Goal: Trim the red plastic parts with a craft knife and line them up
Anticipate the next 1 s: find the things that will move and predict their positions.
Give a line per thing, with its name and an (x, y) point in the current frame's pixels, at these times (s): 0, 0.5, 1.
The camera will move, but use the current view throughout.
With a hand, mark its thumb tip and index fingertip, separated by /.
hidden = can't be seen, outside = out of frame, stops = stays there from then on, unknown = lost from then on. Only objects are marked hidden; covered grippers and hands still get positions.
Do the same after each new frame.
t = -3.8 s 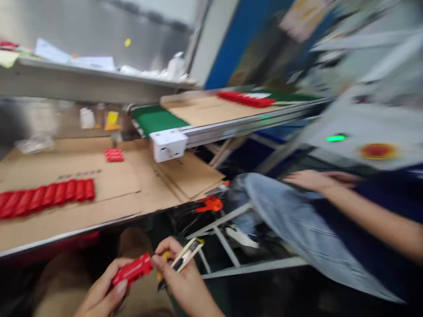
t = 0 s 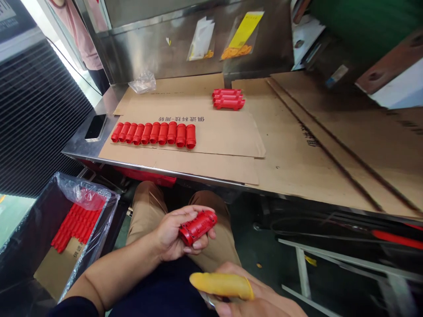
left hand: (199, 213)/(212, 213) (197, 223)/(186, 211) (198, 225)/(188, 212)

